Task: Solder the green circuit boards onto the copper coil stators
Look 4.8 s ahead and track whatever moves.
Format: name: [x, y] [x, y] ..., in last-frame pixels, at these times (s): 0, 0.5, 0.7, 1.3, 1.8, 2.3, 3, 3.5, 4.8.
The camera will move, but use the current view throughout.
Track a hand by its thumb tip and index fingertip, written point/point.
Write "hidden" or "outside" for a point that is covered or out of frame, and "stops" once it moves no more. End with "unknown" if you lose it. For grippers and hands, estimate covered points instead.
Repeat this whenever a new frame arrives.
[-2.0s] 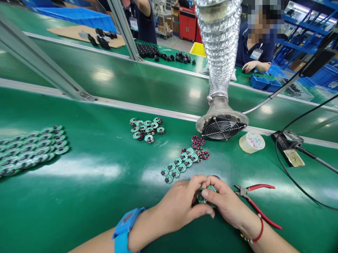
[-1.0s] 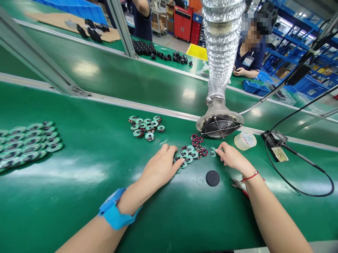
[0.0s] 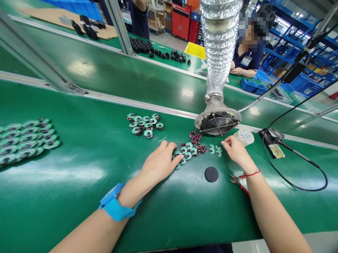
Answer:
two-row strip of green circuit boards: [182, 156] [182, 156] [182, 156] [190, 164] [201, 170] [204, 171] [205, 168] [210, 175] [203, 175]
left hand: [180, 154]/[176, 151] [180, 156]/[177, 154] [180, 156]/[177, 154] [190, 160]/[187, 162] [199, 167]/[193, 173] [199, 163]/[195, 180] [206, 182]/[202, 184] [208, 180]/[206, 195] [205, 188]/[206, 181]
right hand: [222, 144]/[224, 143] [226, 151]/[223, 144] [229, 150]/[226, 143] [223, 147]/[223, 141] [213, 164]/[212, 173] [206, 180]/[203, 195] [205, 166]/[211, 177] [214, 164]/[212, 181] [213, 171]/[207, 177]

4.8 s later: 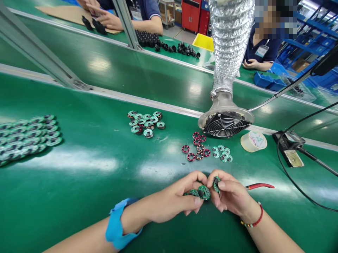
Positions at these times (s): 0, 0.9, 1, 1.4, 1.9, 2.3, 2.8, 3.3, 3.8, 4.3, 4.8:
two-row strip of green circuit boards: [204, 192] [209, 188] [207, 190] [206, 185] [208, 188] [210, 187] [206, 192] [222, 154] [219, 154] [227, 154] [223, 154]
left hand: [206, 204]/[208, 192] [209, 190]/[199, 200] [207, 190]/[199, 200] [210, 190]/[201, 186] [207, 183]/[200, 195] [206, 180]/[199, 185] [203, 184]/[198, 184] [205, 185]/[204, 182] [204, 188]/[204, 187] [204, 189]/[203, 190] [205, 188]/[201, 190]
right hand: [217, 182]/[210, 187] [216, 180]/[213, 191] [223, 177]/[220, 192] [205, 181]/[207, 187] [212, 182]/[210, 190] [210, 175]/[207, 181] [202, 181]/[200, 188] [218, 153]/[220, 155] [217, 150]/[222, 149] [223, 145]/[226, 148] [223, 144]/[226, 152]

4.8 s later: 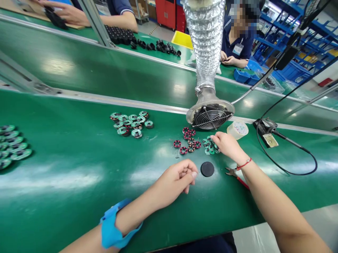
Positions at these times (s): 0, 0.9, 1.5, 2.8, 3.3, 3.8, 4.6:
single C-shaped green circuit board: hidden hidden [222, 142] [235, 147] hidden hidden hidden
right hand: [212, 136]/[215, 142] [223, 139]/[223, 138] [226, 143]/[223, 138] [236, 147]/[237, 145] [217, 151]/[217, 151] [215, 154]/[216, 154] [213, 149]/[211, 144]

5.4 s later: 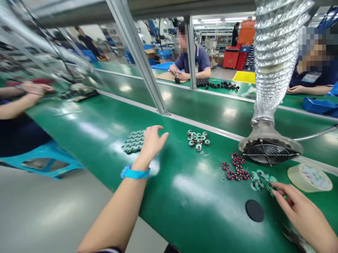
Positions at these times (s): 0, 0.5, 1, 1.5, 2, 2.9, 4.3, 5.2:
large panel of green circuit boards: [135, 141] [142, 142] [175, 159] [265, 208] [289, 234] [258, 201] [264, 209] [274, 217]
left hand: [167, 135]/[164, 130] [142, 138]/[139, 135] unknown
right hand: [273, 193]/[271, 187] [266, 196]/[263, 187] [264, 193]/[259, 187] [259, 209]/[254, 213] [301, 216]/[271, 224] [255, 197]/[248, 201] [261, 204]/[255, 212] [289, 203]/[275, 218]

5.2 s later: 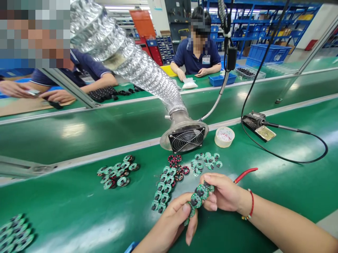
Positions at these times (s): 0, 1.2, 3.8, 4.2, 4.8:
large panel of green circuit boards: [199, 197] [194, 194] hidden [218, 181] [217, 173]
left hand: [191, 202]/[203, 211] [192, 197]/[193, 198] unknown
right hand: [203, 176]/[207, 191] [195, 179]/[196, 187] unknown

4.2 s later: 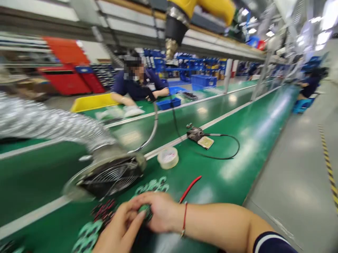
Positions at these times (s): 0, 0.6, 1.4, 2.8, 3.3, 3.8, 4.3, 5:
large panel of green circuit boards: [146, 212] [148, 202] [144, 192] [139, 196] stops
two-row strip of green circuit boards: [87, 237] [87, 237] [87, 237] [87, 237] outside outside [130, 229] [126, 235]
left hand: [146, 211]/[145, 206] [154, 205]/[156, 195] [145, 197]/[142, 193] [76, 248]/[71, 249] outside [91, 244]/outside [126, 241]/[130, 250] outside
right hand: [131, 200]/[132, 203] [152, 177]/[140, 186] [155, 182]/[146, 178] [155, 183]/[153, 178] [119, 230]/[129, 228] outside [123, 228]/[147, 224] [124, 211]/[132, 220]

